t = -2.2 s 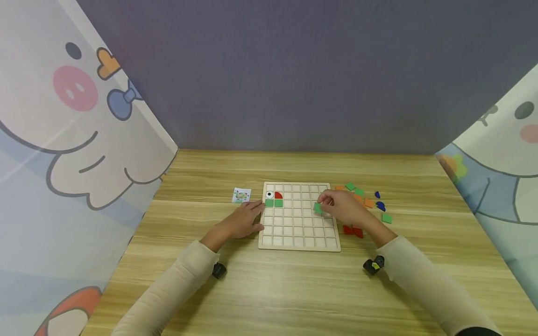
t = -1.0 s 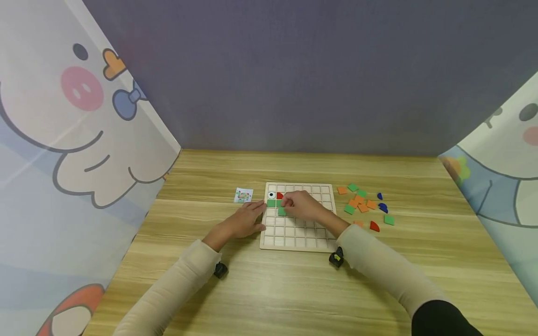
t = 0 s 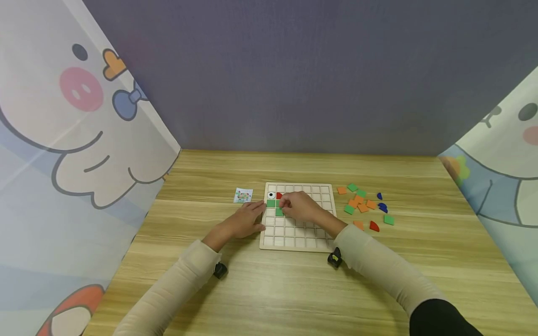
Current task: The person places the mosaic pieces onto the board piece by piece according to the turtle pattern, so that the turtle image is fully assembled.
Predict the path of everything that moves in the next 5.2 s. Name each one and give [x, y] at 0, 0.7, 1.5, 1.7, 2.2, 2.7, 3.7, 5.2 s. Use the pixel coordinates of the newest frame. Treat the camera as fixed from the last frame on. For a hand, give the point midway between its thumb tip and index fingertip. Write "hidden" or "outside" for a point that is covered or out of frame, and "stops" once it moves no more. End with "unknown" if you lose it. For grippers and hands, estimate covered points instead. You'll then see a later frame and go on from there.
red quarter-circle tile: [360, 234] [360, 234] [360, 234] [360, 234] [356, 232] [359, 231] [356, 226] [293, 218]
orange square tile: [359, 224] [359, 224] [359, 224] [359, 224] [359, 224] [359, 224] [355, 214] [356, 215]
right hand: [280, 212] [301, 208] [337, 220] [345, 224] [362, 238] [364, 239] [360, 231] [293, 221]

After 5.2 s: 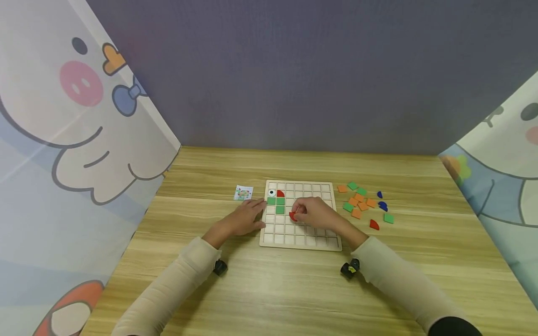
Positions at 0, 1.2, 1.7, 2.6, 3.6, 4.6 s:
red quarter-circle tile: [293, 216] [280, 219] stops
right hand: [293, 219] [282, 220] [285, 219] [317, 196] [350, 211] [351, 232]

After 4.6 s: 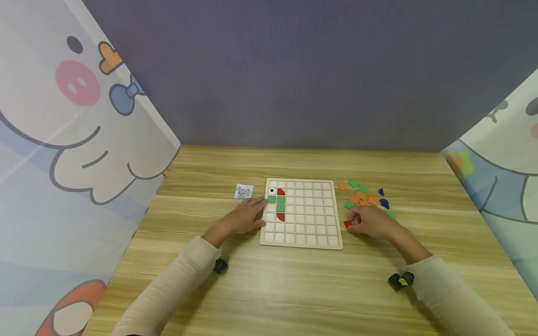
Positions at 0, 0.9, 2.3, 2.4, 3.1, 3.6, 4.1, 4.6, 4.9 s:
red quarter-circle tile: [348, 224] [343, 215] [312, 194] [311, 194] [299, 198] [291, 199] stops
right hand: [353, 231] [348, 219] [312, 193] [310, 194] [300, 197] [292, 198] [292, 200] [297, 200] [307, 198]

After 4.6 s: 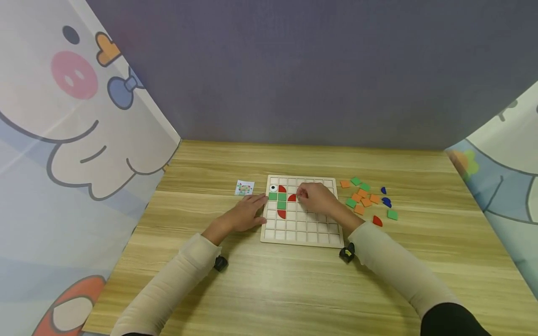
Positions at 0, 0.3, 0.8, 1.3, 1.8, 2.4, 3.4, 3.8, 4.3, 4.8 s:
orange square tile: [346, 184] [346, 184] [346, 184] [346, 184] [346, 184] [344, 184] [336, 186] [324, 188] [306, 197] [296, 204]
right hand: [299, 199] [308, 197] [330, 193] [344, 188] [351, 187] [349, 184] [340, 189] [326, 188] [308, 197] [298, 204]

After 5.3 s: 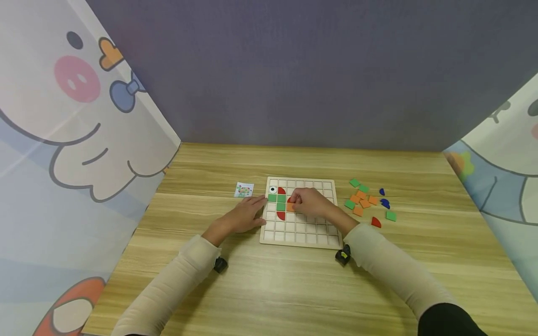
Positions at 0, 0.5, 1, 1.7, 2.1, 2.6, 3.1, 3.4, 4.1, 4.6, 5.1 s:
orange square tile: [358, 211] [358, 211] [358, 211] [358, 211] [358, 211] [358, 211] [358, 211] [357, 211] [329, 205] [302, 215] [293, 215]
right hand: [292, 208] [294, 206] [308, 202] [337, 197] [352, 201] [363, 212] [363, 215] [362, 213] [331, 206] [305, 215] [295, 214]

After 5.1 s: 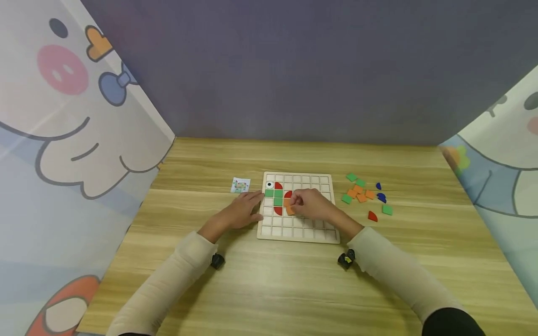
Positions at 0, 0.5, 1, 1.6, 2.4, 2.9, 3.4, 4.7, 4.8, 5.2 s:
small blue tile: [382, 196] [382, 196] [382, 196] [382, 196] hidden hidden [379, 195] hidden hidden [348, 192]
right hand: [292, 210] [290, 213] [294, 212] [325, 202] [369, 190] [382, 192] [383, 194] [361, 190] [359, 190] [351, 193]

